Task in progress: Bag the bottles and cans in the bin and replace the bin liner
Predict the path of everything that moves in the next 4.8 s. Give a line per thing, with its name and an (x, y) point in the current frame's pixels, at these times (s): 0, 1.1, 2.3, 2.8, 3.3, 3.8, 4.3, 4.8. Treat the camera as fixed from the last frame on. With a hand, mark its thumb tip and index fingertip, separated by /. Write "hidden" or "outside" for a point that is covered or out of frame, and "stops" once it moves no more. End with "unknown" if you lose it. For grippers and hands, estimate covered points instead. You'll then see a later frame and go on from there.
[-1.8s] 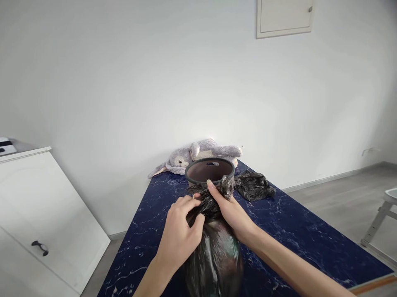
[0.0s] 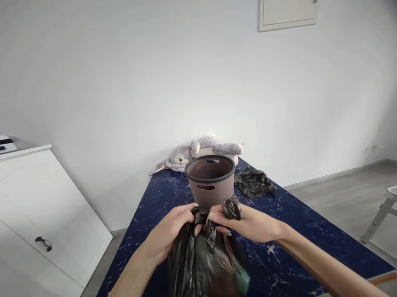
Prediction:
filled black trash bag: (208, 258) (217, 258) (228, 258) (205, 262) (271, 251) (284, 213) (287, 215) (287, 215)
left hand: (200, 218)/(199, 226) (207, 204)/(212, 204) (194, 225)/(195, 232) (185, 237)/(186, 247) (155, 230)/(162, 232) (157, 239)/(161, 241) (162, 242)/(164, 243) (162, 243)/(164, 243)
right hand: (210, 215)/(222, 232) (216, 210)/(203, 188) (258, 225)/(247, 225) (225, 254)/(217, 244) (282, 225)/(276, 222) (298, 198)/(290, 195) (307, 216)/(305, 195) (250, 262)/(241, 258)

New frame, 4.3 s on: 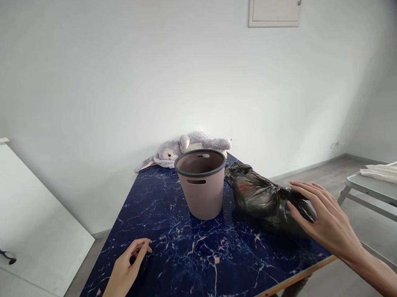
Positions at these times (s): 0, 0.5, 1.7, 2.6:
left hand: (149, 244)/(152, 244) (149, 244)/(152, 244) (156, 242)/(157, 243) (164, 224)/(164, 224)
right hand: (291, 205)/(290, 186) (240, 254)/(232, 251) (217, 209)/(217, 210) (230, 192)/(229, 187)

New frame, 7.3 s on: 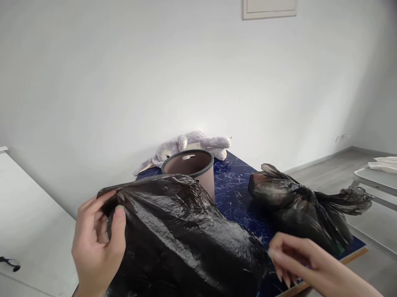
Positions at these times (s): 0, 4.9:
mauve plastic waste bin: (191, 170) (190, 205)
left hand: (123, 207)/(115, 194) (176, 201)/(182, 172)

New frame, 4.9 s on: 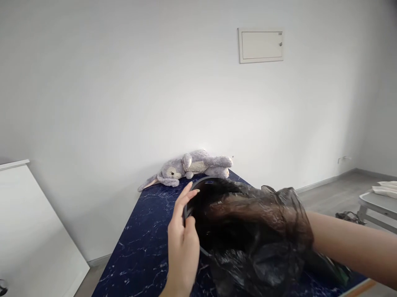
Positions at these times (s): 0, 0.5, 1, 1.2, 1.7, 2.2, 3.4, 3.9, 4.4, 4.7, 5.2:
mauve plastic waste bin: (202, 221) (200, 231) (202, 228) (202, 228) (202, 228) (202, 228) (201, 210) (228, 184) (235, 181) stops
empty black bin liner: hidden hidden hidden (204, 205) (196, 202) hidden (196, 192) (225, 168) (237, 168) stops
left hand: (190, 216)/(196, 191) (176, 202)/(177, 184) (166, 195)/(166, 185) (174, 200)/(186, 203) (156, 206)/(158, 215) (159, 205)/(166, 204) (188, 253)/(175, 228) (181, 251)/(176, 233) (180, 250)/(178, 236) (182, 247)/(181, 235) (184, 242)/(179, 230)

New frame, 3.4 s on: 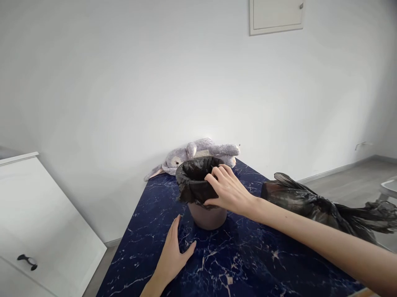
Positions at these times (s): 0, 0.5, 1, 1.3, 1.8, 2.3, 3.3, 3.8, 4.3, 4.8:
filled black trash bag: (319, 216) (319, 216) (319, 216) (319, 216) (319, 216) (319, 216) (319, 216) (319, 216) (319, 216) (271, 214)
mauve plastic waste bin: (205, 198) (234, 171) (242, 168) stops
empty black bin liner: (200, 179) (230, 155) (244, 155) stops
left hand: (194, 239)/(179, 215) (187, 237)/(181, 219) (186, 236)/(183, 223) (188, 233)/(186, 222) (189, 228)/(184, 216) stops
right hand: (207, 201)/(206, 183) (236, 169)/(237, 156) (235, 176)/(231, 158) (220, 245)/(212, 224) (220, 235)/(217, 218) (229, 254)/(222, 231) (231, 255)/(223, 232) (230, 255)/(224, 234) unknown

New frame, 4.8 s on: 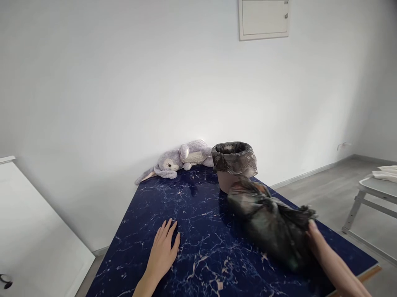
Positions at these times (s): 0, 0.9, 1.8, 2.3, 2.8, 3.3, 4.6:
filled black trash bag: (269, 221) (205, 216) (187, 230) (178, 225) (182, 226) (184, 234) (194, 246)
left hand: (179, 235)/(177, 222) (181, 236)/(183, 220) (174, 235)/(172, 237) (146, 226)/(150, 230) (164, 229)/(157, 222) unknown

